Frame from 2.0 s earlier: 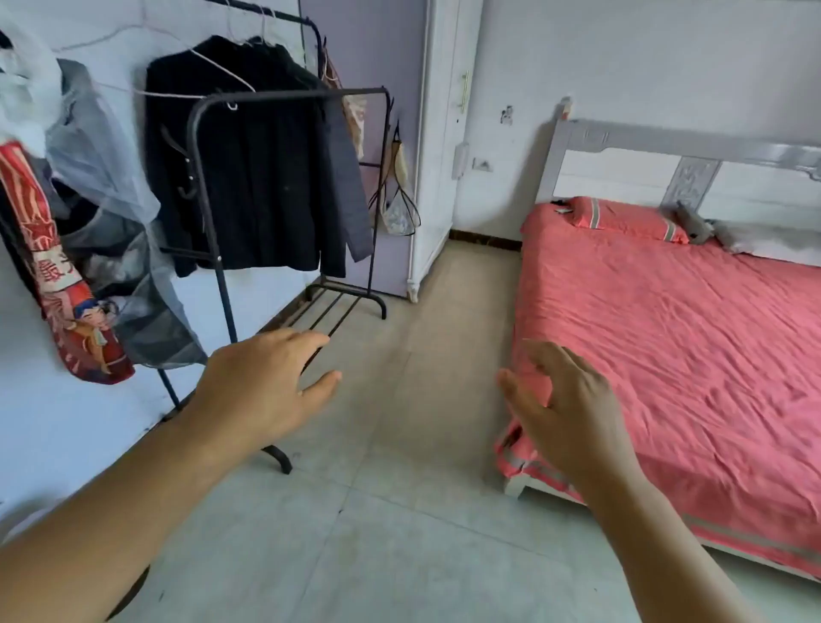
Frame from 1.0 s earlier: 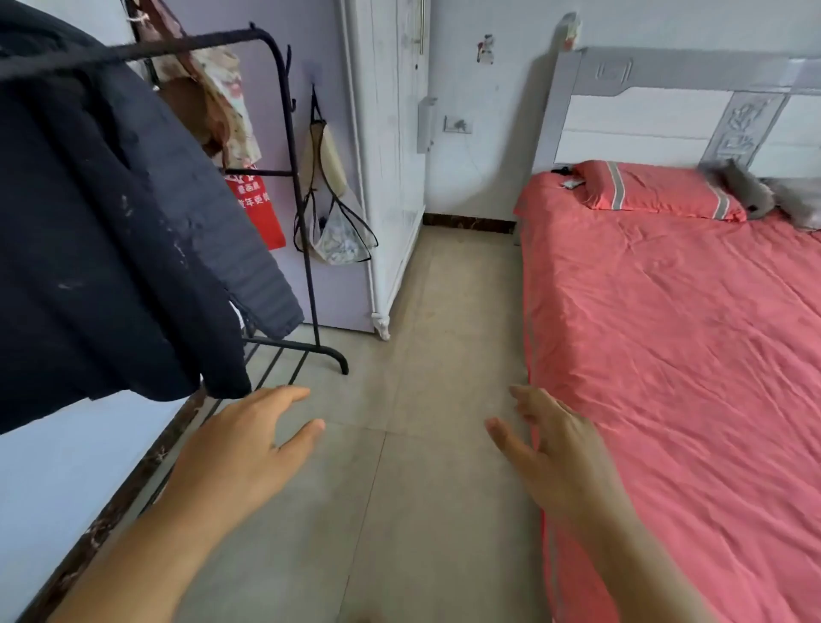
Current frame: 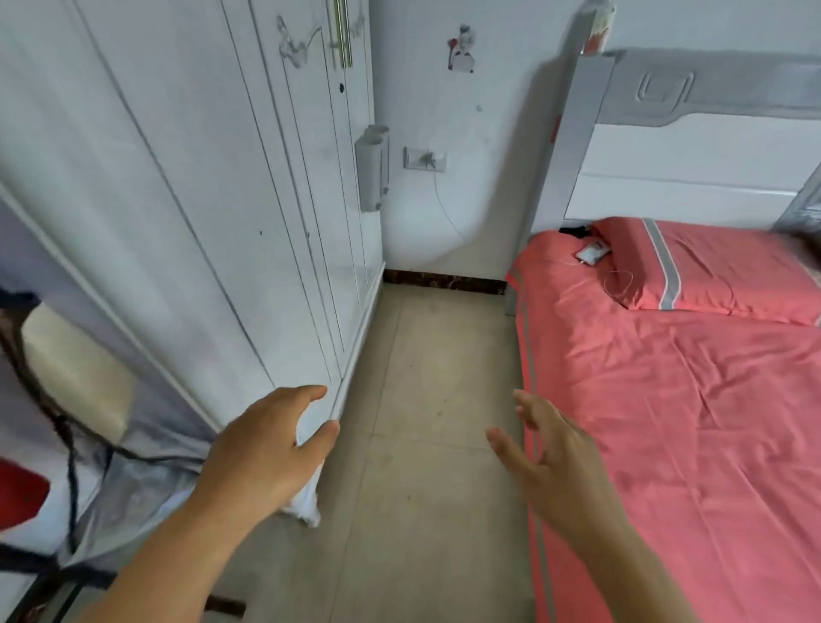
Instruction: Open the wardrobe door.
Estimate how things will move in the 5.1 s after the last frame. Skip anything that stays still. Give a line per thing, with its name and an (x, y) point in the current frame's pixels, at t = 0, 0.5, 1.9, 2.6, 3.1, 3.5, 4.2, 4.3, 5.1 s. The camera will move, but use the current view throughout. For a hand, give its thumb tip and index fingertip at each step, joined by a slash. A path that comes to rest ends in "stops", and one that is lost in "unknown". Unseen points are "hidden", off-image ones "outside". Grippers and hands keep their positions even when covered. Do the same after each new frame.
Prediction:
white wardrobe door with gold handle: (363, 141) (363, 141) (363, 141) (303, 26) (338, 24) (389, 28) (413, 27) (417, 27) (424, 17)
left hand: (333, 415)/(326, 378) (382, 221)/(374, 212) (362, 42)/(338, 42) (380, 26)/(361, 11) (404, 25)/outside (448, 10)/outside (466, 9)/outside (465, 11)/outside (403, 33)/(388, 17)
right hand: (489, 434)/(508, 393) (457, 217)/(464, 206) (360, 46)/(349, 38) (363, 44)/(355, 15) (413, 48)/(411, 20) (457, 41)/(456, 13) (472, 37)/(478, 31) (476, 34)/(477, 31) (444, 24)/(439, 20)

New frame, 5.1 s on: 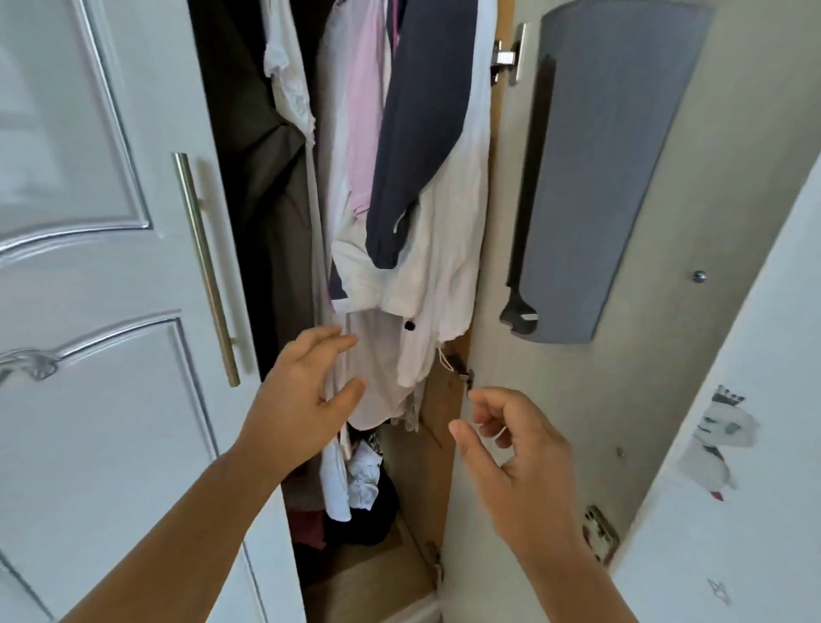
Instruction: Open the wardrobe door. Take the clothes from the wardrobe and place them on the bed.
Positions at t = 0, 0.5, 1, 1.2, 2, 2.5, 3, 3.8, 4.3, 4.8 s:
white wardrobe door with gold handle: (115, 321) (115, 321) (1, 337) outside outside outside hidden hidden hidden hidden
left hand: (365, 377)/(356, 332) (256, 322)/(242, 274) (239, 359)/(167, 264) (205, 407)/(111, 296) unknown
right hand: (457, 421)/(460, 400) (316, 405)/(323, 384) (305, 435)/(318, 404) (280, 465)/(291, 425) unknown

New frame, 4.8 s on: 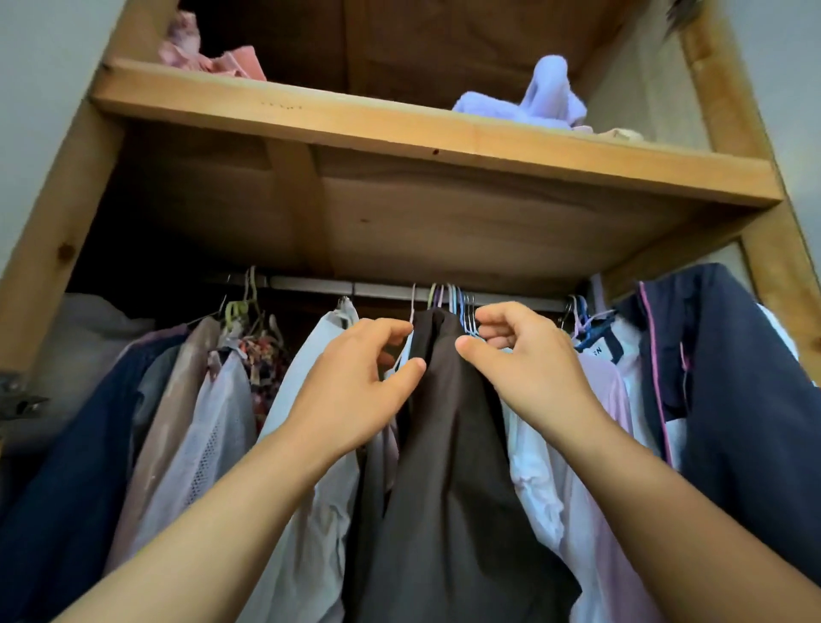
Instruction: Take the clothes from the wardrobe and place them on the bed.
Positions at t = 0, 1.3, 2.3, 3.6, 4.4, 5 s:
dark brown jacket on pink hanger: (455, 501) (502, 416) (536, 426) (579, 420) (676, 564) outside
left hand: (422, 357)/(420, 322) (437, 341)/(437, 313) (458, 338)/(454, 321) (466, 317)/(472, 292) (556, 366)/(541, 302) outside/(640, 557)
right hand: (457, 335)/(469, 312) (501, 323)/(514, 345) (535, 327)/(534, 318) (572, 319)/(575, 321) (611, 415)/(612, 404) outside

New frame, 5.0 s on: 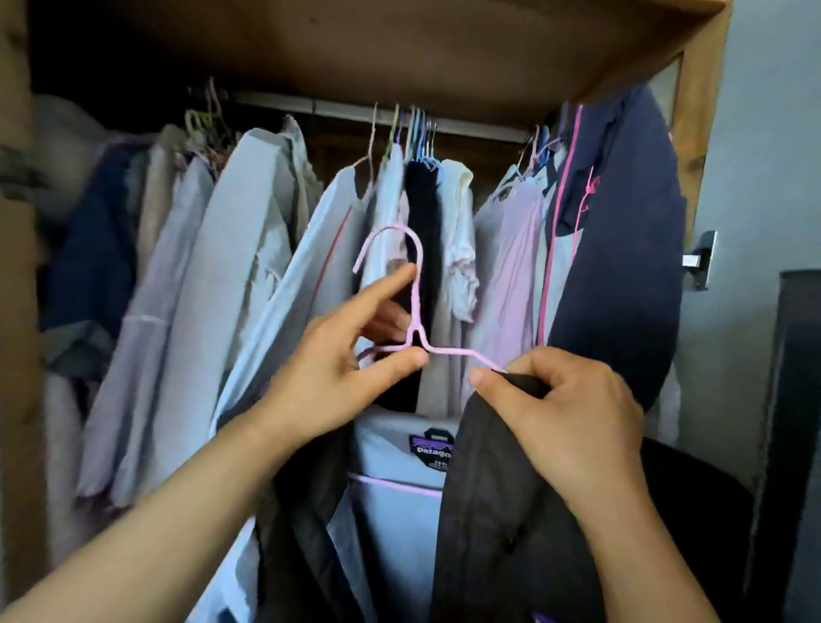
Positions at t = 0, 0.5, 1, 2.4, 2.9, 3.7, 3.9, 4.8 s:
dark brown jacket on pink hanger: (468, 540) outside hidden hidden hidden hidden hidden hidden
right hand: (475, 362)/(501, 388) outside unknown

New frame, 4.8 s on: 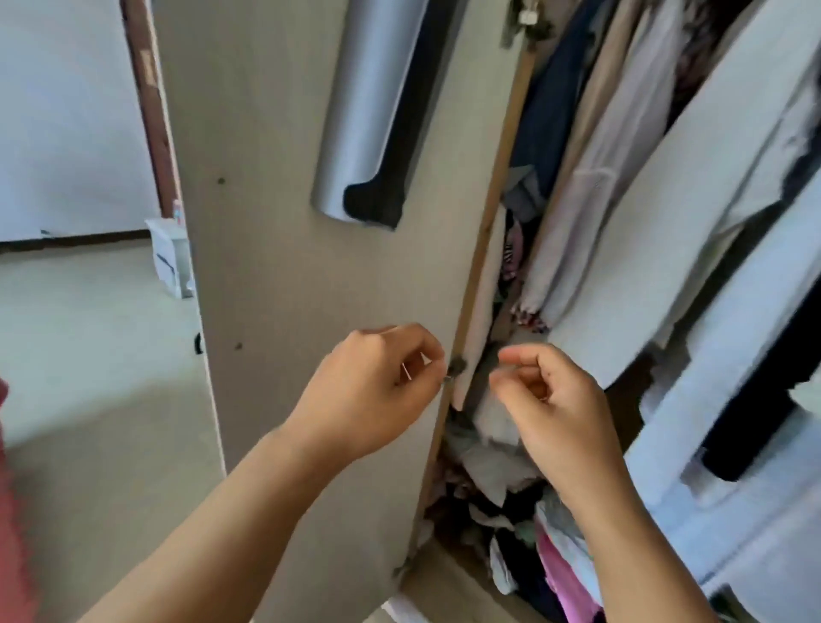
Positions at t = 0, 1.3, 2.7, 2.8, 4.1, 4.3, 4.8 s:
off-white zip jacket on blue hanger: (680, 218) (744, 92) outside outside (595, 443) (525, 482) outside
left hand: (440, 361)/(442, 358) outside outside outside (621, 274)/(593, 257) (510, 318)/(462, 323) outside
right hand: (491, 371)/(492, 359) outside outside outside (756, 287)/(773, 309) (672, 317)/(679, 326) (330, 425)/(352, 421)

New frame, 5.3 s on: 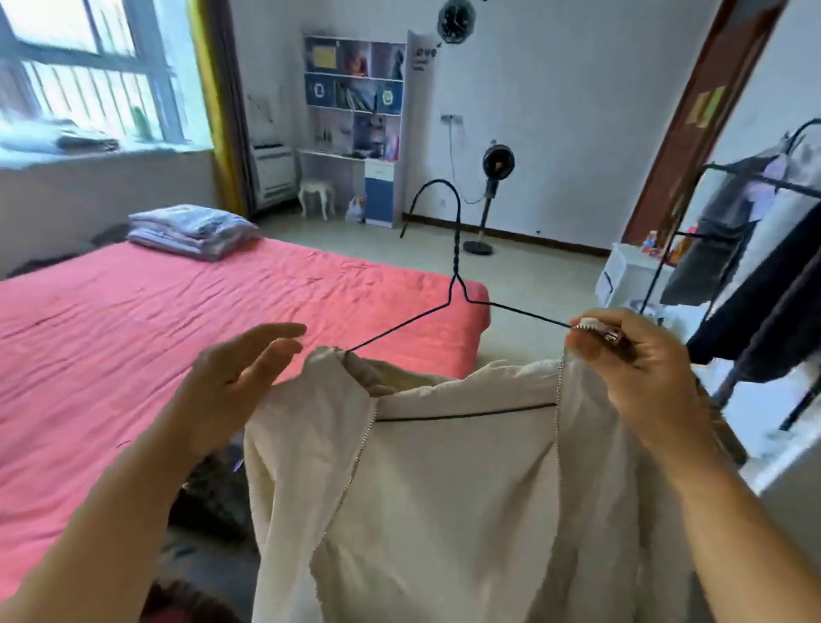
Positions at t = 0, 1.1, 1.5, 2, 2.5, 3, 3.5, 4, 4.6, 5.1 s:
off-white zip jacket on blue hanger: (462, 501) (217, 468) (228, 503) (228, 503) (228, 503) (228, 503) hidden hidden hidden hidden
left hand: (291, 347)/(316, 326) (95, 459)/(55, 459) (129, 500)/(105, 499) (149, 500)/(124, 504) (194, 432)/(189, 429) (429, 408)/(430, 396) outside unknown
right hand: (565, 328)/(572, 324) (198, 361)/(204, 362) (187, 408)/(190, 395) (215, 439)/(211, 432) (252, 415)/(252, 408) (459, 421)/(458, 408) outside unknown

